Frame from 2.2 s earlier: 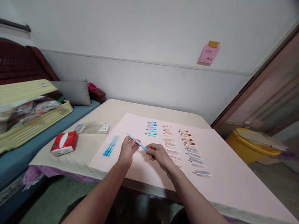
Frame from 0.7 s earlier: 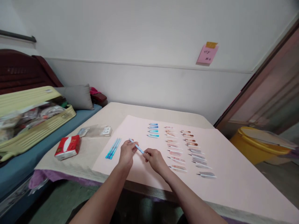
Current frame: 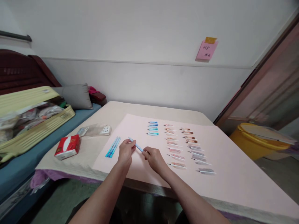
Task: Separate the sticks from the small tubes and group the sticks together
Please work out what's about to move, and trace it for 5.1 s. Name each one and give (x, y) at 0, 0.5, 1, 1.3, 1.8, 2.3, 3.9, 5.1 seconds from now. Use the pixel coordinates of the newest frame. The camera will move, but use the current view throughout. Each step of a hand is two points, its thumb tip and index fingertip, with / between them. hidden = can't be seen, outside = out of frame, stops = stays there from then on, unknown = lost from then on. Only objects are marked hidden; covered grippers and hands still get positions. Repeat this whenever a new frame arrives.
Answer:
light blue pen: (138, 146) (138, 145) (138, 144) (137, 144) (137, 144) (136, 145) (120, 148) (117, 150)
left hand: (136, 139)/(133, 141) (138, 140)/(135, 142) (137, 140)/(136, 139) (138, 141)/(136, 140) (135, 140)/(132, 137) (135, 142)/(134, 138) (153, 153)/(155, 148) (153, 155)/(156, 150)
right hand: (145, 152)/(144, 157) (145, 151)/(144, 157) (145, 152)/(145, 157) (144, 151)/(144, 157) (146, 145)/(144, 151) (144, 153)/(143, 155) (117, 154)/(116, 152) (117, 157)/(118, 152)

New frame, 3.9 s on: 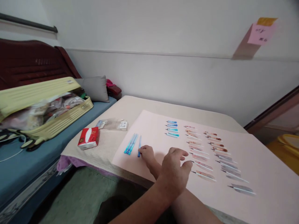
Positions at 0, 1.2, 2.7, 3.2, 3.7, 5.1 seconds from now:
bright blue pen tube: (173, 133) (173, 133) (173, 133) (173, 133) (173, 133) (175, 154)
pale blue pen tube with thin refill stick: (172, 136) (172, 136) (172, 136) (172, 136) (170, 135) (172, 153)
left hand: (188, 162)/(190, 155) (190, 165)/(192, 159) (181, 163)/(183, 160) (192, 191)/(199, 180) (181, 185)/(184, 175) unknown
right hand: (137, 152)/(136, 150) (135, 154)/(136, 150) (140, 156)/(143, 149) (176, 143)/(174, 144) (175, 136)/(173, 135) (175, 153)/(175, 156)

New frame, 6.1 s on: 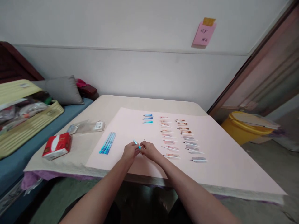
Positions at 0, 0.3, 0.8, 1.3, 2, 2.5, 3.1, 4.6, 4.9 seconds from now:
bright blue pen tube: (138, 145) (142, 143) (152, 140) (152, 140) (145, 142) (145, 141) (145, 142) (147, 140) (157, 133)
pale blue pen tube with thin refill stick: (140, 149) (141, 147) (150, 146) stops
left hand: (140, 144)/(139, 144) (140, 144)/(140, 144) (126, 135)/(128, 134) (128, 134)/(129, 136) (137, 136)/(135, 134) (139, 136)/(137, 134) (140, 138)/(140, 134) (135, 139)/(141, 136) (139, 141)/(141, 141)
right hand: (141, 150)/(140, 148) (145, 147)/(143, 148) (155, 143)/(153, 145) (155, 144)/(152, 144) (147, 146)/(145, 147) (148, 146)/(146, 147) (149, 146)/(148, 148) (150, 144)/(148, 146) (158, 138)/(158, 139)

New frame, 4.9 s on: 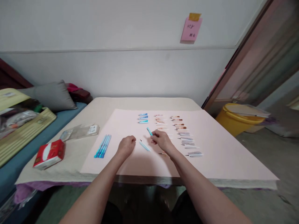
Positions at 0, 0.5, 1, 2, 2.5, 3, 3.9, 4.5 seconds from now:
bright blue pen tube: (150, 133) (154, 133) (155, 134) (151, 135) (142, 134) (137, 139) (143, 134) (143, 134)
pale blue pen tube with thin refill stick: (145, 146) (146, 148) (147, 148) (141, 136) (136, 134) (120, 130) (134, 131) (134, 132)
left hand: (134, 142)/(136, 142) (141, 144)/(142, 145) (146, 142)/(141, 140) (139, 132)/(138, 133) (134, 130)/(132, 130) (117, 124)/(116, 126) (139, 131)/(139, 132) (140, 134)/(139, 134)
right hand: (152, 137)/(151, 138) (155, 137)/(155, 138) (158, 139)/(157, 139) (152, 141)/(153, 140) (142, 140)/(144, 138) (139, 146)/(139, 143) (143, 139)/(144, 138) (142, 138)/(144, 138)

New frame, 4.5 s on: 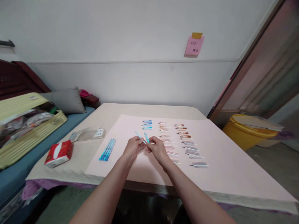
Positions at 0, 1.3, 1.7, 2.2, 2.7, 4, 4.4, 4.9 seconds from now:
bright blue pen tube: (147, 139) (143, 144) (143, 143) (143, 143) (144, 146) (142, 146) (139, 147) (139, 148)
pale blue pen tube with thin refill stick: (139, 136) (130, 130) (134, 131) (134, 132) (137, 132) (135, 133) (132, 135) (132, 135)
left hand: (144, 139)/(144, 139) (135, 131)/(134, 133) (139, 134)/(138, 135) (139, 134)/(139, 135) (141, 135)/(141, 136) (138, 134)/(138, 134) stops
right hand: (146, 142)/(148, 143) (146, 149)/(145, 148) (146, 147)/(144, 148) (147, 147)/(145, 149) (145, 147)/(144, 148) (142, 147)/(142, 151) (140, 148)/(140, 153) (140, 148)/(138, 150)

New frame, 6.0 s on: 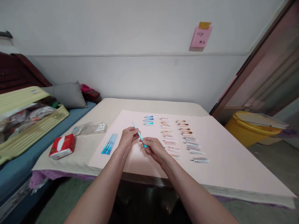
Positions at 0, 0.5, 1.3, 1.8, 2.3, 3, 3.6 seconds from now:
left hand: (139, 129)/(138, 130) (135, 127)/(134, 128) (135, 127)/(134, 125) stops
right hand: (143, 139)/(141, 141) (143, 139)/(142, 142) (142, 143)/(142, 139) (145, 143)/(143, 138) (144, 139)/(143, 141) (144, 145)/(143, 139) (144, 143)/(142, 138)

